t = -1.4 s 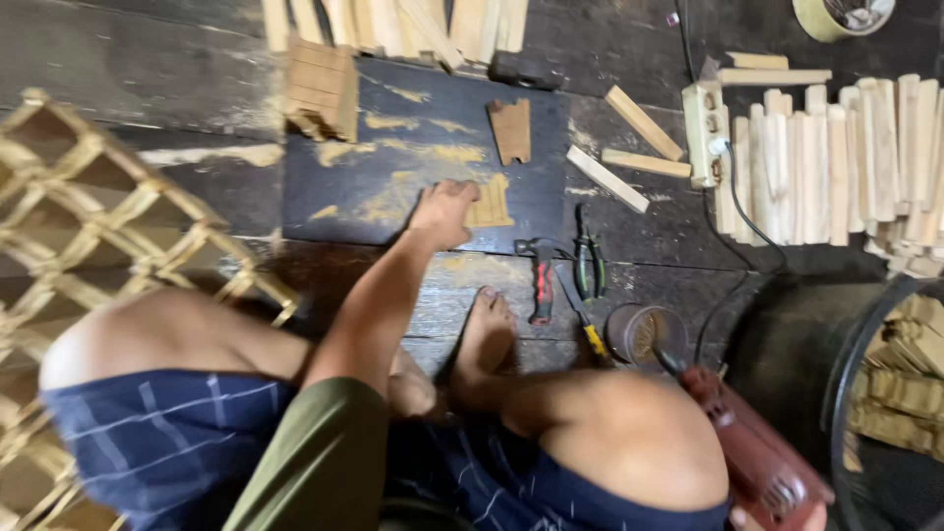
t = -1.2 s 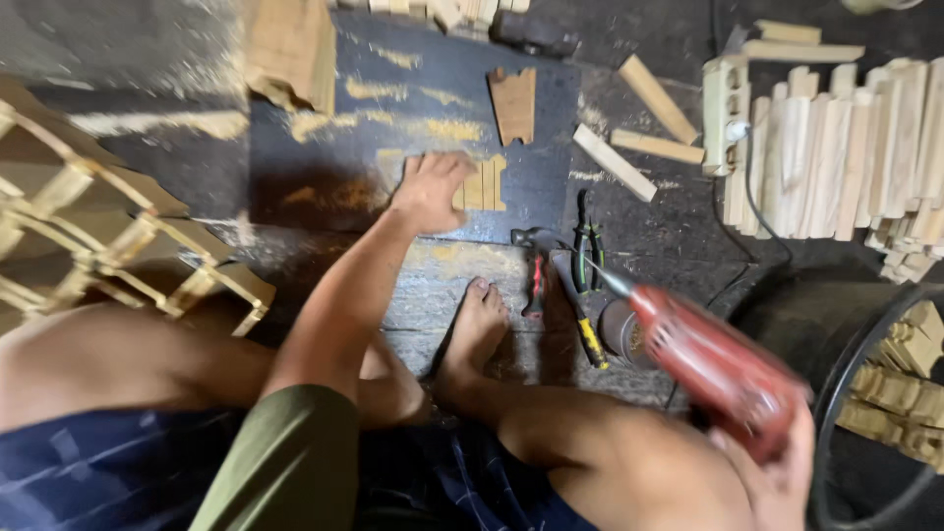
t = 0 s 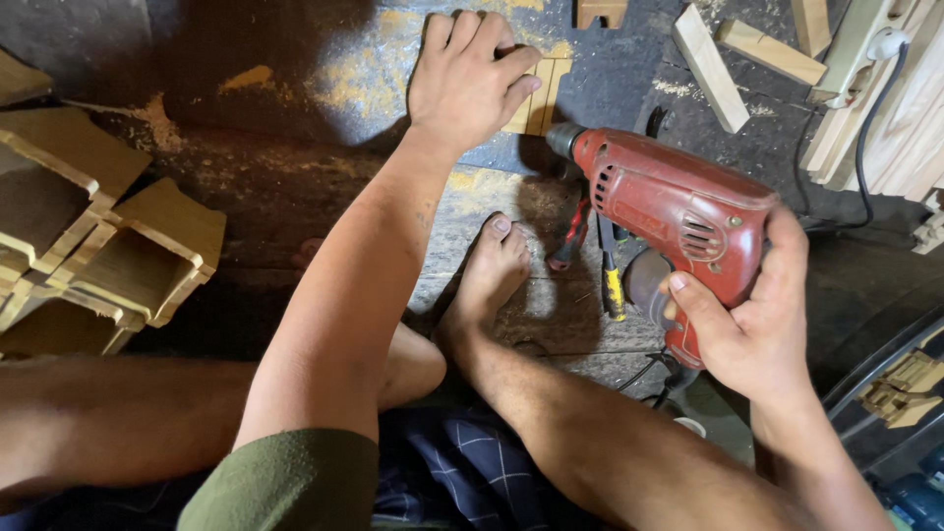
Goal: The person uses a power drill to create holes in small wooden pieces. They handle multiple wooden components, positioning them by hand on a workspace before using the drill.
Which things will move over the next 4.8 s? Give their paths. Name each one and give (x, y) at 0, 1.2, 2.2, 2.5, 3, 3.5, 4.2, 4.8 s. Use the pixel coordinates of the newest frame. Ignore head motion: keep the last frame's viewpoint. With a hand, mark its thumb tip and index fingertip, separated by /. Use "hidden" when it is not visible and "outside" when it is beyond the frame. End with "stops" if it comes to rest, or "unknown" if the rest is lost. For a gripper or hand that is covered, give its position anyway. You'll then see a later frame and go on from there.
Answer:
red power drill: (679, 214) (653, 213) (635, 216) (621, 211) (608, 212) (626, 222) (673, 259) (648, 228)
notched yellowish wooden piece: (528, 93) (528, 95) (520, 96) (520, 95) (520, 97) (520, 92) (494, 122) (508, 110)
left hand: (538, 79)/(531, 58) (536, 83)/(528, 61) (479, 134)/(496, 80) (477, 135)/(495, 83) (473, 136)/(495, 84) (476, 138)/(497, 82) (516, 94)/(478, 27) (511, 76)/(494, 68)
right hand: (678, 277)/(746, 205) (659, 284)/(726, 203) (638, 286)/(704, 209) (623, 280)/(689, 197) (616, 287)/(682, 202) (632, 300)/(702, 210) (674, 325)/(750, 254) (650, 300)/(719, 222)

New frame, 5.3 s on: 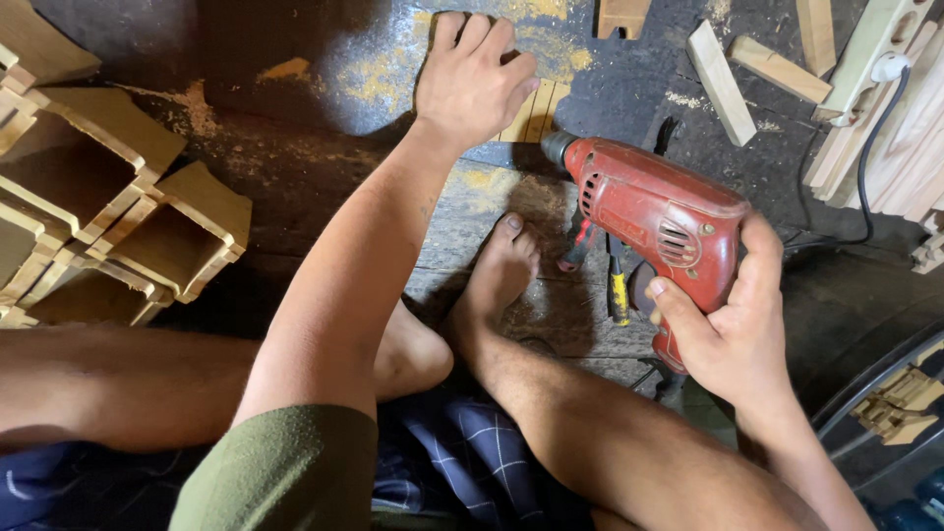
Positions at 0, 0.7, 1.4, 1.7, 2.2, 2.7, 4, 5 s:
red power drill: (659, 215) (645, 210) (633, 219) (613, 215) (606, 216) (589, 216) (710, 279) (675, 252)
notched yellowish wooden piece: (528, 111) (525, 109) (516, 111) (517, 109) (517, 108) (524, 102) outside outside
notched brown wooden piece: hidden hidden hidden hidden hidden hidden outside (525, 120)
left hand: (536, 78)/(518, 70) (532, 79)/(518, 69) (479, 153)/(505, 78) (478, 153)/(501, 85) (476, 152)/(503, 83) (463, 139)/(505, 83) outside (533, 103)/(545, 93)
right hand: (660, 285)/(724, 214) (648, 283)/(713, 212) (636, 292)/(707, 212) (622, 289)/(687, 205) (613, 290)/(675, 207) (602, 289)/(654, 203) (703, 343)/(767, 282) (671, 319)/(745, 257)

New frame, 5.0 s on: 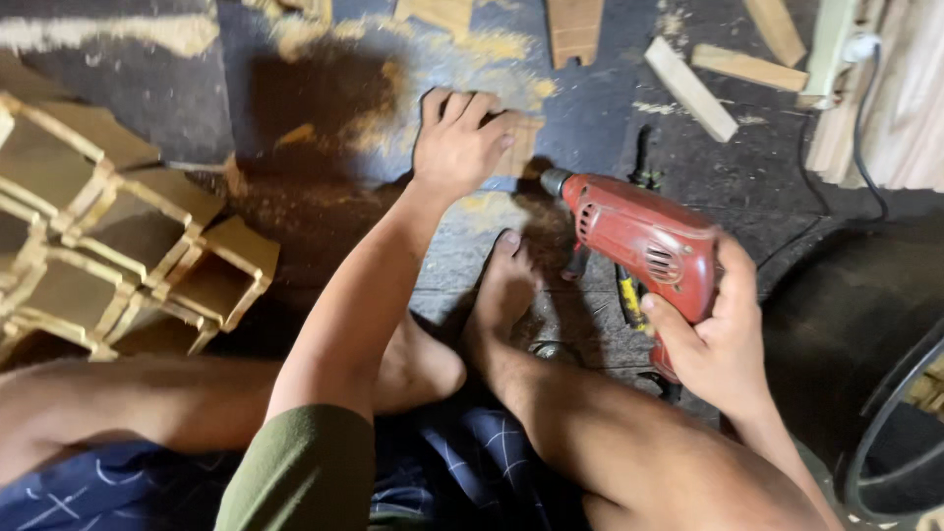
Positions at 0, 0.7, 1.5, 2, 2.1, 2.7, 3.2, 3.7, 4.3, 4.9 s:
red power drill: (645, 240) (620, 230) (609, 223) (592, 224) (583, 222) (574, 220) (558, 219) (667, 251) (622, 224) (614, 218)
notched brown wooden piece: (504, 145) (511, 141) (510, 141) (507, 144) (508, 141) (509, 140) (509, 139) (482, 156) (502, 142) (504, 142)
left hand: (510, 130)/(517, 120) (511, 129)/(515, 116) (501, 126)/(514, 114) (468, 167)/(478, 129) (470, 170)/(479, 133) (471, 172)/(481, 132) (454, 157)/(480, 129) (499, 152)/(516, 107) (510, 119)/(502, 111) (514, 120)/(504, 110)
right hand: (651, 303)/(710, 237) (626, 288)/(676, 220) (616, 288)/(662, 227) (602, 287)/(648, 219) (593, 286)/(637, 220) (584, 284)/(624, 223) (576, 283)/(617, 213) (666, 318)/(734, 260) (634, 287)/(688, 221) (627, 285)/(676, 220)

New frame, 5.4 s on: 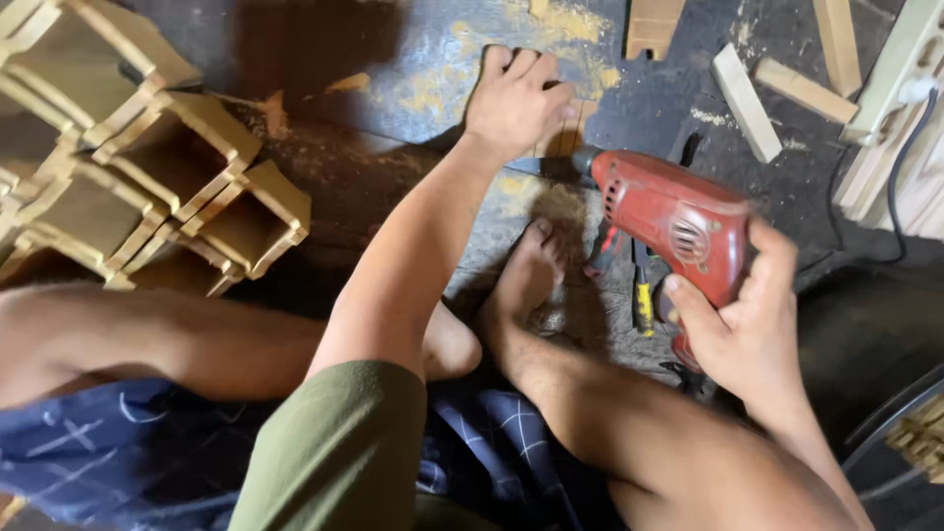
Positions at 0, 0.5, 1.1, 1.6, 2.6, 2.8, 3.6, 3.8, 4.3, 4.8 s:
red power drill: (673, 221) (650, 229) (638, 216) (632, 218) (754, 285) (746, 288) (747, 283) (723, 266) (689, 232) (675, 220)
notched brown wooden piece: (558, 127) (556, 126) (560, 123) (561, 122) outside outside outside stops
notched tan wooden piece: hidden hidden hidden hidden outside outside (540, 104) (537, 110) (545, 123) (558, 120)
left hand: (567, 106)/(563, 95) (519, 169)/(540, 107) (519, 166)/(545, 104) (517, 165)/(545, 106) (556, 2)/outside outside (578, 109)/(502, 45) (550, 107)/(499, 58) (560, 111)/(562, 95) (575, 103)/(568, 93)
right hand: (676, 284)/(735, 229) (650, 294)/(710, 240) (644, 285)/(698, 227) (637, 287)/(699, 224) (746, 349)/(823, 303) (739, 355)/(814, 307) (725, 339)/(801, 296) (712, 324)/(783, 275) (697, 294)/(765, 234) (672, 283)/(736, 223)

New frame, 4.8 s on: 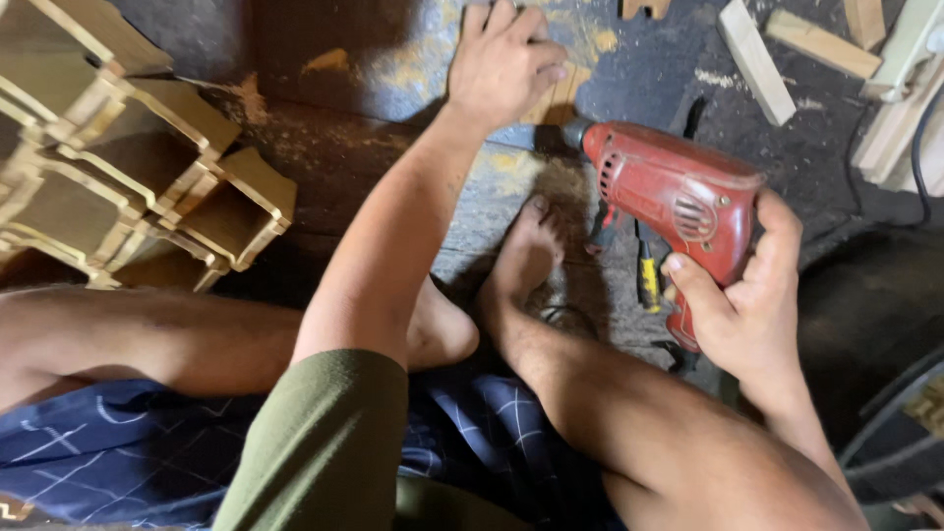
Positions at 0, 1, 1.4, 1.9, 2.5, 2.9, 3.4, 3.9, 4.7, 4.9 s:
red power drill: (676, 195) (666, 185) (656, 180) (672, 194) (625, 178) (620, 173) (691, 207) (726, 234) (686, 200) (679, 196)
notched tan wooden piece: (552, 91) (553, 93) (552, 94) (550, 93) (554, 86) (554, 82) (549, 86) (538, 106) (556, 95) (557, 95)
left hand: (567, 71)/(559, 61) (566, 72)/(559, 61) (566, 68)/(556, 59) (543, 64)/(530, 47) (542, 62)/(527, 45) (542, 60)/(527, 44) (538, 59)/(520, 40) (564, 95)/(573, 36) (571, 60)/(562, 52) (572, 61)/(560, 58)
right hand: (674, 263)/(743, 196) (666, 256)/(730, 197) (660, 251)/(724, 193) (672, 264)/(741, 207) (633, 254)/(697, 188) (631, 248)/(696, 186) (691, 286)/(776, 224) (719, 304)/(802, 252) (684, 271)/(752, 215) (680, 268)/(756, 206)

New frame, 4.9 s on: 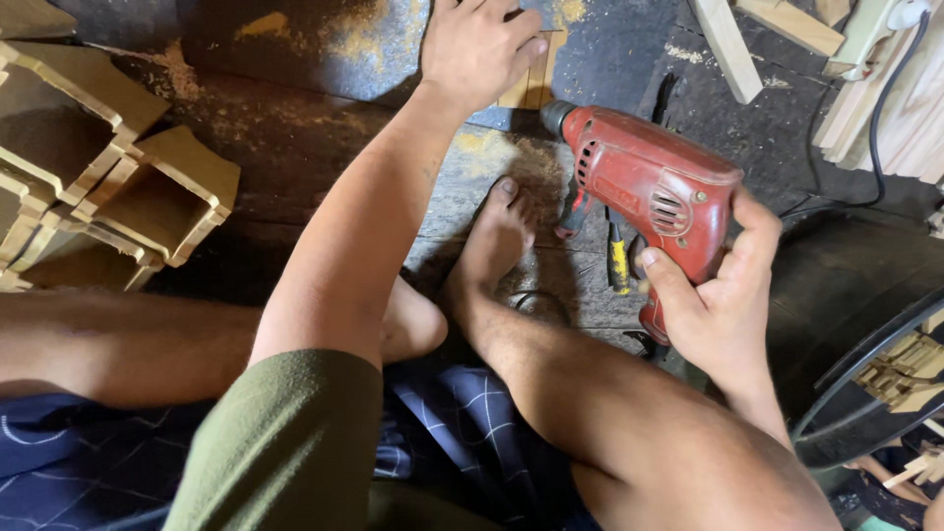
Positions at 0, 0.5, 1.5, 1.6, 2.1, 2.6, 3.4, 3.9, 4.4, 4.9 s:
red power drill: (652, 181) (655, 174) (643, 173) (629, 180) (608, 173) (606, 171) (656, 206) (733, 290) (721, 287) (718, 282)
notched tan wooden piece: (527, 71) (529, 69) (518, 65) (520, 71) (522, 67) (525, 66) (518, 58) (494, 84) outside outside
left hand: (541, 34)/(529, 31) (543, 37)/(532, 27) (483, 111)/(499, 46) (485, 112)/(499, 45) (479, 112)/(500, 50) (474, 108)/(500, 51) (484, 97)/(498, 47) (456, 73)/(522, 83) (526, 23)/outside outside
right hand: (652, 256)/(729, 192) (653, 247)/(723, 197) (641, 253)/(713, 192) (631, 251)/(700, 190) (614, 250)/(681, 181) (611, 250)/(676, 189) (660, 290)/(737, 212) (725, 355)/(793, 311) (708, 344)/(780, 305) (701, 343)/(769, 306)

